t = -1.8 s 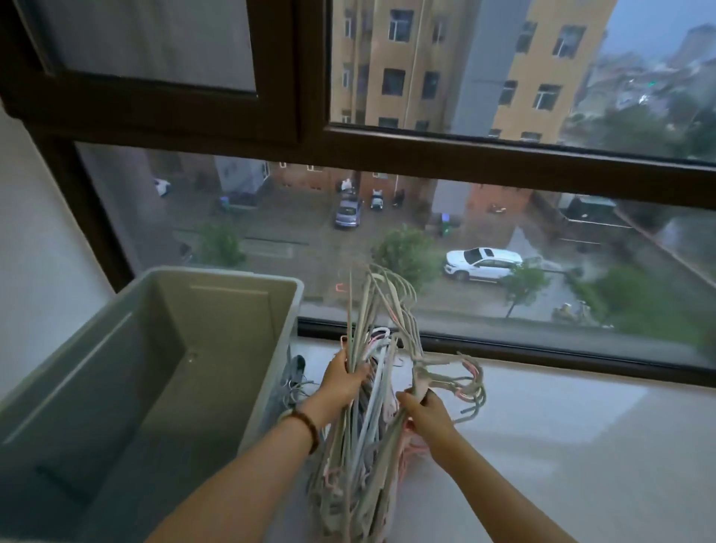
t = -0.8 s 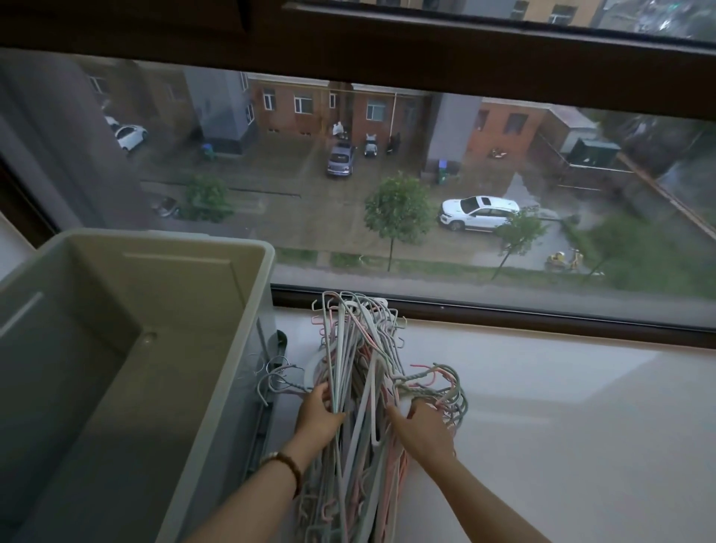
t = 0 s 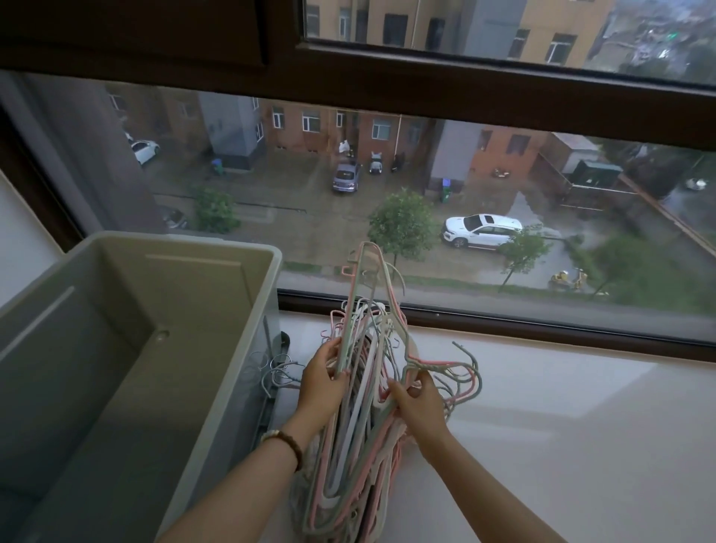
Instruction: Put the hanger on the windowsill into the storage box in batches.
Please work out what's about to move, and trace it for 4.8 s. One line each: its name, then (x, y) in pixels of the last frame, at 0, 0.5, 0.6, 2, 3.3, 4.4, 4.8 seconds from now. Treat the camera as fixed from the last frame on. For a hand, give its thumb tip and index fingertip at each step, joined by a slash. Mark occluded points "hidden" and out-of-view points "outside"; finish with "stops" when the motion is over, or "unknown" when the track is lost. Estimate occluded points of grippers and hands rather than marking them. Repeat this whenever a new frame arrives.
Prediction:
bunch of green, pink and white hangers: (364, 386) (328, 314) (288, 303) (141, 435) (141, 462) stops
bunch of thin grey hangers: hidden hidden hidden hidden (358, 396) (374, 296) (230, 276)
left hand: (346, 371)/(345, 336) (300, 297)/(296, 258) (266, 283)/(261, 241) (147, 412)/(154, 404) (338, 383)/(321, 375) (333, 325)/(332, 294) (170, 276)/(180, 298)
right hand: (391, 380)/(397, 373) (361, 301)/(370, 297) (326, 285)/(336, 284) (165, 446)/(157, 457) (378, 415)/(395, 411) (381, 321)/(393, 309) (213, 293)/(229, 286)

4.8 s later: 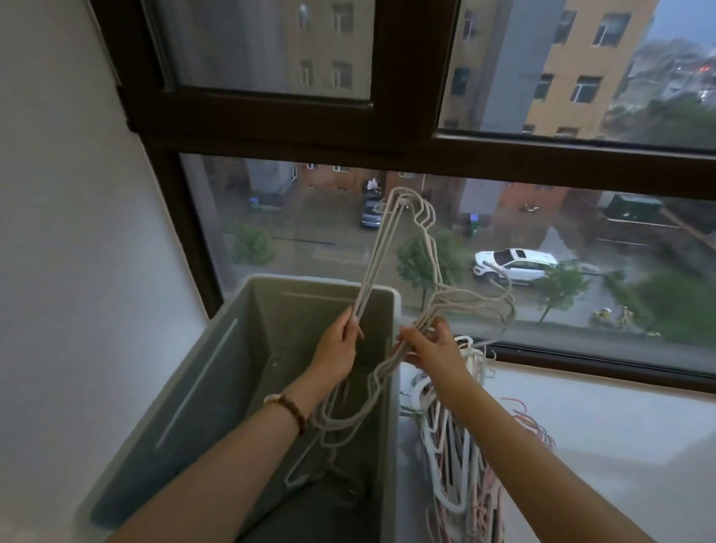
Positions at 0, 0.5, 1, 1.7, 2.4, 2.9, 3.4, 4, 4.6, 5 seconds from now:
bunch of thin grey hangers: (389, 313) (323, 380) (298, 447) (279, 448) stops
bunch of white, pink and grey hangers: (450, 431) (450, 431) (450, 431) (450, 431) (459, 427) (448, 428) (474, 434) (456, 325) (289, 322) (294, 362)
left hand: (356, 313)/(364, 330) (278, 378)/(287, 366) (261, 429)/(269, 425) (282, 381)/(284, 377) (463, 376)/(450, 375) (439, 423)/(412, 426) (474, 416)/(468, 420) (438, 294)/(442, 303) (255, 292)/(261, 293) (268, 350)/(278, 345)
right hand: (402, 327)/(409, 322) (301, 404)/(314, 393) (277, 458)/(293, 456) (306, 407)/(318, 399) (497, 418)/(498, 413) (475, 441)/(481, 436) (495, 425)/(494, 430) (461, 290)/(457, 290) (296, 273)/(289, 278) (299, 360)/(299, 362)

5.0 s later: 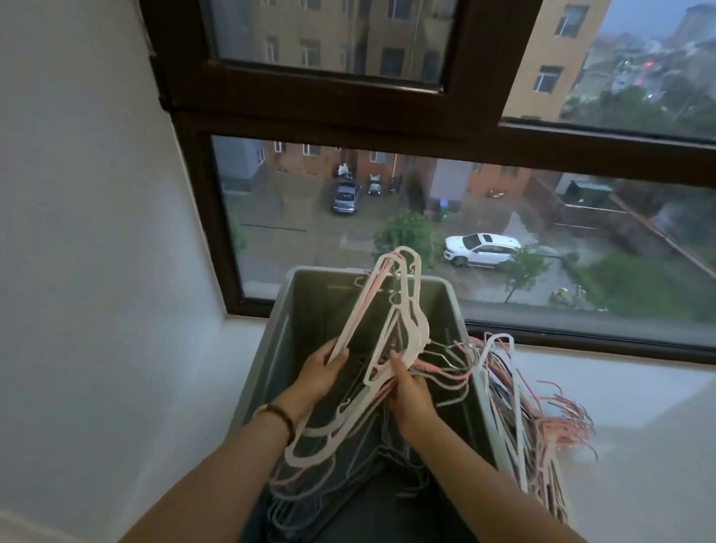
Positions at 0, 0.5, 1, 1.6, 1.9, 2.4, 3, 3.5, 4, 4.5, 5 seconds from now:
bunch of white, pink and grey hangers: (367, 358) (356, 418) (351, 434) (357, 436) stops
bunch of pink and white hangers: hidden hidden hidden (502, 426) (502, 426) (506, 418) (526, 384) (521, 430) (533, 418) (586, 358) (492, 329)
left hand: (347, 348)/(351, 342) (340, 408)/(345, 402) (342, 393)/(335, 384) (464, 327)/(452, 321) (531, 346)/(519, 345) (477, 409)/(478, 424) (485, 411)/(473, 423) (525, 435)/(510, 431) (554, 442)/(527, 425) (598, 391)/(574, 368) (470, 352)/(470, 340)
right hand: (386, 357)/(380, 359) (363, 433)/(362, 435) (368, 438)/(367, 442) (505, 348)/(493, 341) (558, 388)/(547, 385) (535, 414)/(520, 415) (561, 403)/(539, 409) (557, 456)/(544, 443) (558, 451)/(556, 440) (626, 379)/(596, 394) (534, 335)/(514, 331)

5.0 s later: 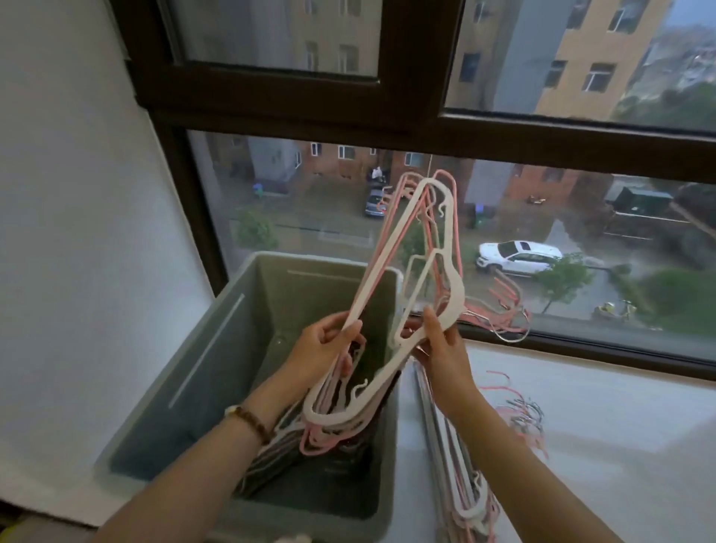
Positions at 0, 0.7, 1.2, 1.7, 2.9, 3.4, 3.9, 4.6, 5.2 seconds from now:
bunch of pink and white hangers: (397, 308) (293, 386) (280, 403) (295, 396) (295, 396) (295, 396) (295, 396) hidden hidden
bunch of cream and pink hangers: (456, 459) (456, 459) (456, 459) (456, 459) (484, 425) (518, 373) (453, 244) (270, 340) (273, 384)
left hand: (358, 324)/(362, 314) (257, 378)/(264, 388) (260, 366)/(265, 360) (372, 313)/(370, 300) (484, 433)/(466, 439) (513, 373)/(505, 381) (435, 279)/(436, 286) (264, 336)/(269, 312) (270, 376)/(274, 355)
right hand: (423, 313)/(415, 310) (286, 397)/(299, 396) (296, 409)/(311, 404) (426, 345)/(439, 326) (500, 444)/(499, 450) (526, 408)/(521, 412) (474, 301)/(454, 309) (279, 376)/(300, 364) (274, 408)/(282, 408)

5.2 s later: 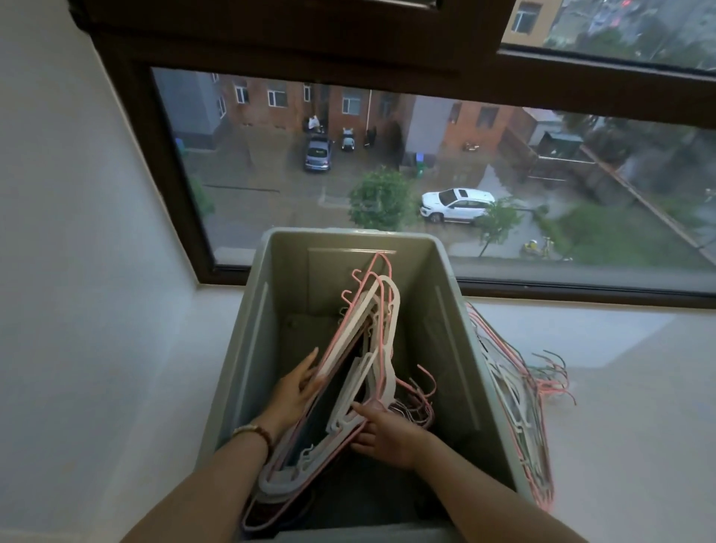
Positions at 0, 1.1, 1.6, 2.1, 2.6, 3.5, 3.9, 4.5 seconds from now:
left hand: (328, 375)/(320, 348) (316, 393)/(318, 372) (318, 382)/(320, 365) (313, 367)/(316, 360) (318, 378)/(312, 362) (373, 350)/(365, 333) (491, 297)/(478, 286) (520, 405)/(490, 406)
right hand: (349, 411)/(349, 407) (379, 404)/(392, 397) (384, 387)/(390, 387) (376, 394)/(385, 376) (375, 395)/(381, 361) (416, 352)/(418, 335) (549, 327)/(536, 317) (541, 424)/(536, 426)

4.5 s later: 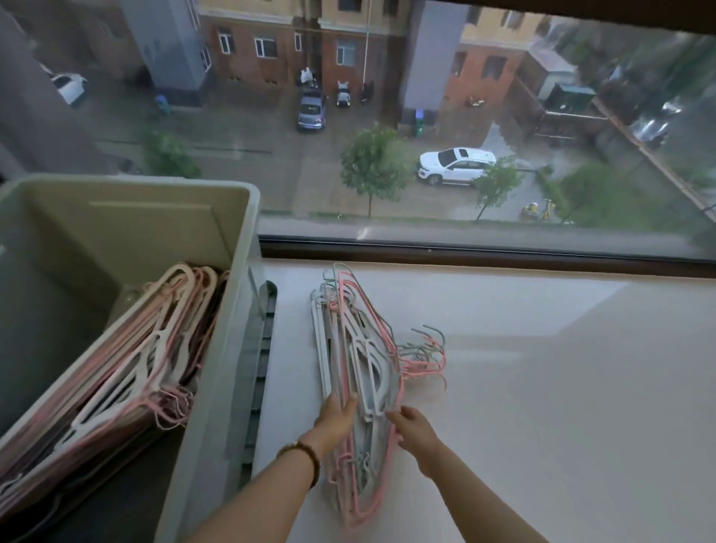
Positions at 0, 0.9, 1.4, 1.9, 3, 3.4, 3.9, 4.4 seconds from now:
bunch of pink and grey-green hangers: (364, 381) (408, 323) (119, 276) (69, 373) (85, 393) (108, 365) stops
bunch of white hangers: hidden (330, 417) (330, 417) (330, 417) (330, 417) (330, 417) (358, 403) (354, 394)
left hand: (357, 393)/(336, 392) (393, 350)/(389, 339) (70, 257)/(96, 243) (19, 350)/(38, 329) (36, 331)/(60, 319) (165, 263)/(183, 255) (341, 349)/(326, 347) (346, 413)/(320, 417)
right hand: (385, 414)/(387, 415) (432, 359)/(422, 384) (126, 289)/(133, 285) (47, 391)/(53, 385) (76, 404)/(120, 390) (254, 303)/(256, 292) (408, 396)/(411, 391) (368, 431)/(368, 424)

